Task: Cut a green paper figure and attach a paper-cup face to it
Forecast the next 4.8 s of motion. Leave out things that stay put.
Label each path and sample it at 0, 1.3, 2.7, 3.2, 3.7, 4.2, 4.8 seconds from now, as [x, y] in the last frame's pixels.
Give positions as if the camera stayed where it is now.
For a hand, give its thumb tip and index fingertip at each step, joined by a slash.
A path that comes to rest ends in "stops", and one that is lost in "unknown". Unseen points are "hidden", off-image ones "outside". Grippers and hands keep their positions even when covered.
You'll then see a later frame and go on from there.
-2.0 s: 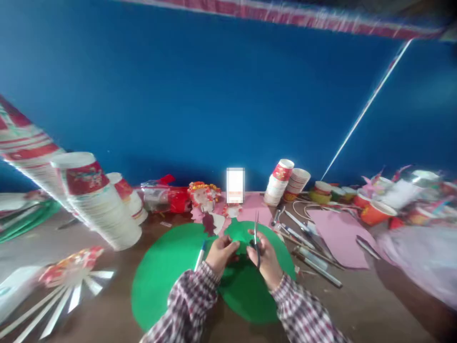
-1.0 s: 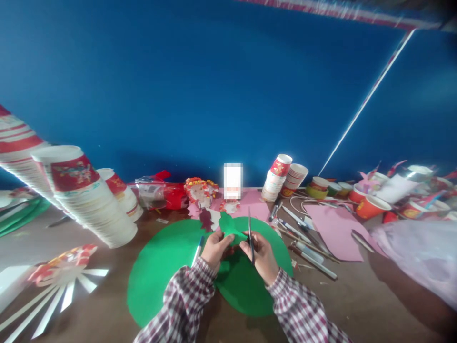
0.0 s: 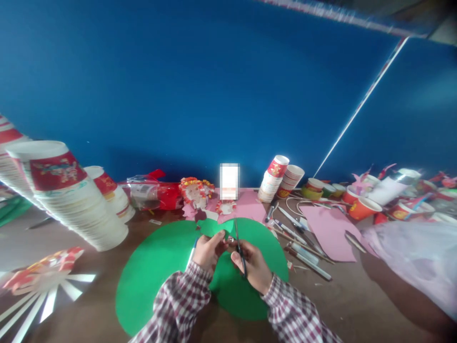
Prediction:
right hand: [232, 251]/[228, 245] [231, 253]/[229, 250] [231, 253]/[230, 252] [232, 253]/[231, 253] [232, 254]/[231, 254] [232, 255]/[232, 256] [230, 257]/[228, 252]

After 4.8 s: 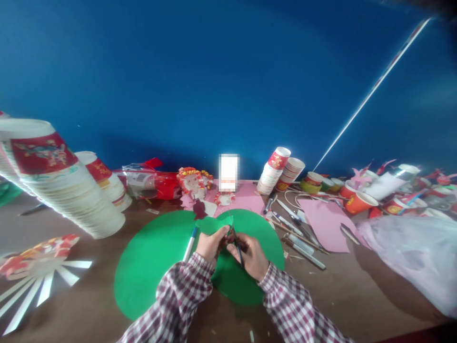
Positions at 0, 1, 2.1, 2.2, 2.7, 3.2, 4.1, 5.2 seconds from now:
left hand: [231, 225]/[227, 231] [232, 226]/[228, 232] [233, 227]/[229, 236] [233, 227]/[229, 235] [233, 228]/[229, 235] [234, 230]/[225, 234] [232, 228]/[218, 227] [230, 229]/[219, 222]
right hand: [229, 246]/[226, 242] [230, 247]/[230, 248] [228, 250]/[228, 246] [228, 250]/[228, 245] [229, 251]/[231, 248] [232, 254]/[234, 252] stops

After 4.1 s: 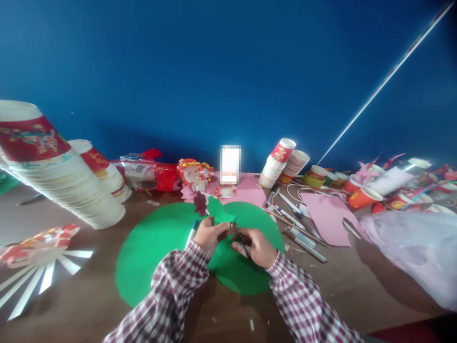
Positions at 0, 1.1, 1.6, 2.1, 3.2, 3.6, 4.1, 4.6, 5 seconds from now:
green paper figure: [219, 212] [221, 211] [225, 206] [225, 206] [228, 206] [229, 207] [230, 208] stops
left hand: [234, 221]/[219, 220] [231, 222]/[219, 215] [235, 219]/[227, 222] [235, 220]/[228, 224] [236, 222]/[228, 224] [235, 222]/[227, 221] [235, 225]/[228, 228] [234, 226]/[228, 231] [233, 227]/[227, 232]

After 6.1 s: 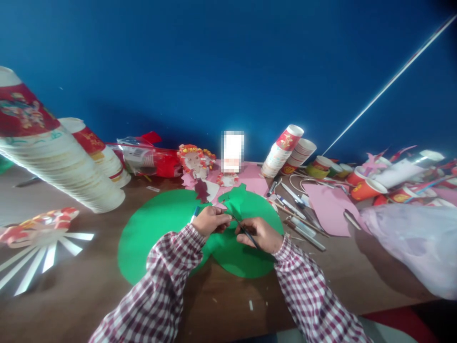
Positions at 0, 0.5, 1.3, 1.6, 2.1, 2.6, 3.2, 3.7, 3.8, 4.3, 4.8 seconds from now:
green paper figure: [236, 201] [236, 201] [234, 195] [231, 193] [223, 199] stops
left hand: [234, 217]/[228, 222] [235, 216]/[228, 221] [235, 208]/[227, 210] [236, 207]/[228, 209] [239, 210]/[230, 212] [237, 208]/[228, 212] [237, 208]/[229, 212] [237, 209]/[230, 213] [237, 209]/[230, 213] [230, 200]/[224, 207] [236, 208]/[225, 213]
right hand: [236, 241]/[238, 237] [236, 239]/[238, 238] [237, 233]/[237, 233] [239, 229]/[239, 232] [238, 227]/[238, 231] [237, 228]/[237, 231] stops

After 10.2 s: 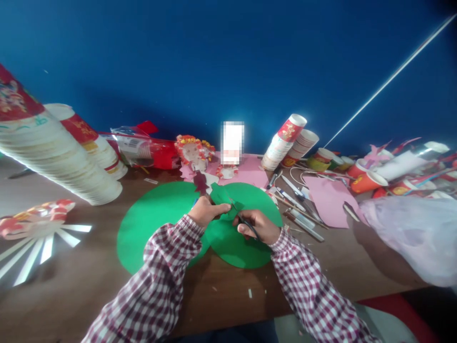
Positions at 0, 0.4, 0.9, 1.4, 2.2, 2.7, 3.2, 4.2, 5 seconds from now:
left hand: [233, 205]/[221, 211] [232, 207]/[222, 210] [233, 206]/[221, 210] [232, 206]/[221, 210] [234, 204]/[227, 206] [236, 201]/[227, 208] [237, 200]/[224, 208] [239, 200]/[229, 213] [239, 200]/[230, 214]
right hand: [238, 228]/[236, 228] [237, 229]/[236, 229] [237, 230]/[236, 228] [236, 228]/[235, 227] [235, 226]/[235, 225] [238, 222]/[233, 221] [238, 217]/[236, 219] stops

